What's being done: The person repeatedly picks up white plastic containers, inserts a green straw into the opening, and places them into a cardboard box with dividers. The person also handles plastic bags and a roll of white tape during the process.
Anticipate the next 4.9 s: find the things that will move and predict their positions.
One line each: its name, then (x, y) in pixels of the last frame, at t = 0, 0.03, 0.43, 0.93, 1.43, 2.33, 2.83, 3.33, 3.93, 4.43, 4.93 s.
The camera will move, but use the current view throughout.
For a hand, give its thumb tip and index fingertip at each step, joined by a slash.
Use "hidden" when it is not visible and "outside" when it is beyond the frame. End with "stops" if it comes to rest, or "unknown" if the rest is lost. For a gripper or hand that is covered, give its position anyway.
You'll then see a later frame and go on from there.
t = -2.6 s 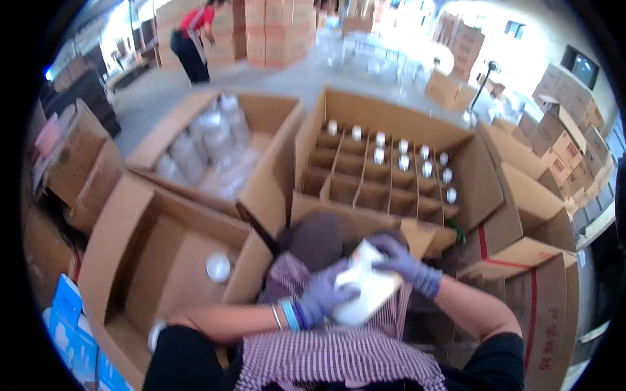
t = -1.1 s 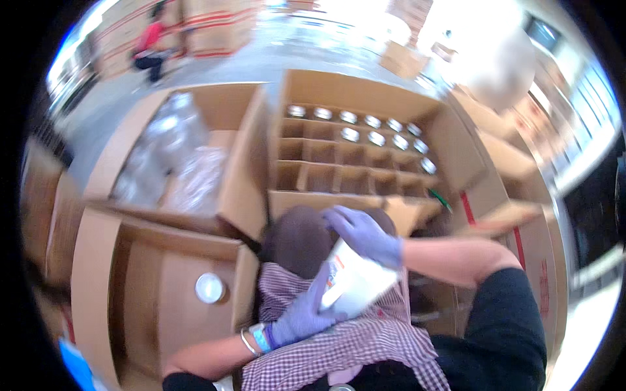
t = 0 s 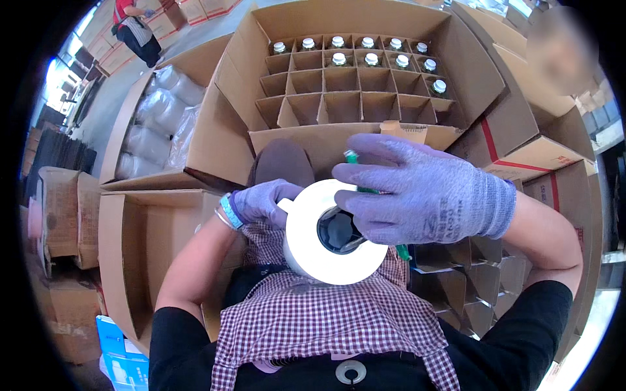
white thermos jug with orange label: (333, 235) (333, 238) (346, 232) (331, 192) (320, 194) (321, 203) (349, 226) (342, 200) (345, 173) (325, 183) (324, 185)
white thermos cup lid: (195, 240) (195, 240) (195, 240) (195, 240) (195, 240) (261, 196) (280, 236) (296, 217) (340, 232) (321, 244) (327, 242)
green-handled tool: (374, 198) (372, 203) (393, 200) (455, 97) (453, 134) stops
clear plastic bag: (167, 332) (167, 332) (167, 332) (167, 332) (167, 332) (167, 332) (167, 332) (167, 332) (187, 329) (126, 222) (291, 11)
plain white thermos jug: (166, 334) (166, 334) (166, 334) (166, 334) (166, 334) (166, 334) (166, 334) (166, 334) (191, 330) (142, 295) (142, 295)
left hand: (289, 228)/(316, 205) (289, 228)/(318, 206) (310, 255)/(318, 207) (313, 251)/(304, 199) (213, 240)/(206, 244) (247, 215)/(231, 189) (288, 274)/(268, 211) (254, 246)/(245, 200) (232, 338)/(229, 317) (125, 161)/(138, 146) (243, 7)/(267, 5)
right hand: (390, 213)/(369, 212) (387, 218)/(365, 217) (376, 211)/(386, 216) (446, 103)/(448, 109) (358, 153)/(341, 125) (315, 224)/(325, 203) (336, 216)/(339, 193) (347, 212)/(346, 186) (329, 236)/(324, 208) (294, 229)/(274, 205) (309, 70)/(319, 45)

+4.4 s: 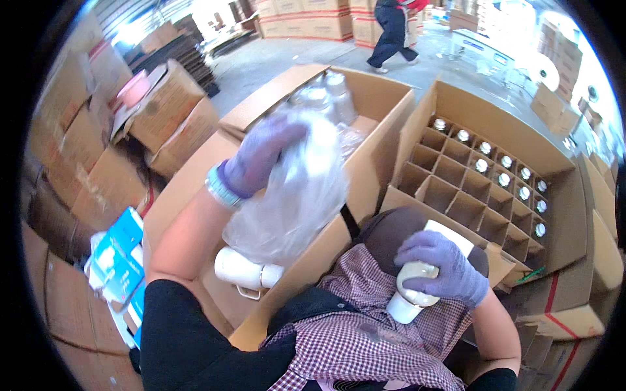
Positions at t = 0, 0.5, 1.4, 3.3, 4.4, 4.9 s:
clear plastic bag: (291, 195) (510, 143) (450, 198) hidden hidden hidden
plain white thermos jug: (240, 269) (240, 269) (240, 269) (208, 230) (256, 199) (449, 254)
white thermos cup lid: (273, 276) (273, 276) (273, 276) (236, 218) (357, 236) (474, 262)
white round thermos base with black center: hidden hidden hidden (192, 237) (220, 179) (337, 204)
left hand: (304, 139)/(319, 136) (456, 89)/(465, 95) (416, 203)/(419, 196) (189, 223)/(182, 221) (237, 218)/(217, 178) (348, 220)/(367, 212)
right hand: (406, 289)/(404, 263) (476, 174)/(491, 159) (465, 234)/(470, 229) (541, 326)/(542, 326) (407, 236)/(390, 217) (449, 283)/(487, 245)

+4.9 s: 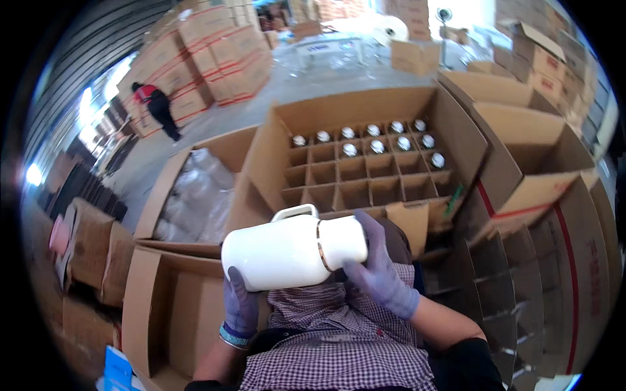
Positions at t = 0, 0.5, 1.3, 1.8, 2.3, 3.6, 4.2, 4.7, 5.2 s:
plain white thermos jug: (276, 254) (271, 230) (292, 244) (357, 244) (432, 203) (335, 278) (362, 265) (286, 273) (317, 245)
white thermos cup lid: (343, 241) (406, 174) stops
white round thermos base with black center: (227, 260) (224, 234) (232, 252) (278, 207) (324, 189) (315, 196) stops
left hand: (228, 268)/(251, 254) (223, 248)/(246, 235) (236, 262)/(260, 246) (263, 204)/(282, 200) (332, 214)/(323, 203) (296, 317)/(290, 273) (326, 283)/(315, 249) (311, 292)/(290, 238) (256, 267)/(271, 243)
right hand: (340, 269)/(358, 219) (406, 182)/(411, 160) (343, 265)/(352, 200) (405, 280)/(408, 258) (456, 235)/(478, 212) (376, 241)/(368, 226) (401, 252)/(403, 241) (299, 287)/(319, 199) (369, 229)/(388, 196)

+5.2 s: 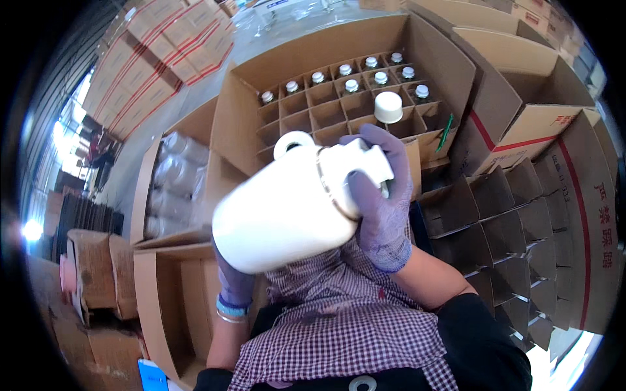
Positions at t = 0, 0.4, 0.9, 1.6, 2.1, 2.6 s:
plain white thermos jug: (291, 207) (242, 208) (256, 199) (323, 229) (310, 218) (309, 220)
white thermos cup lid: (388, 107) (384, 101) (333, 180) (332, 271) hidden hidden
white round thermos base with black center: (294, 148) (294, 148) (294, 148) (294, 148) (306, 146) (288, 121)
left hand: (235, 244)/(249, 212) (204, 234)/(218, 217) (228, 226)/(239, 211) (314, 210)/(319, 210) (319, 161)/(298, 140) (280, 133)/(290, 114)
right hand: (344, 179)/(365, 135) (367, 110)/(371, 87) (338, 201)/(317, 165) (334, 211)/(325, 193) (337, 224)/(313, 203) (300, 129)/(294, 96)

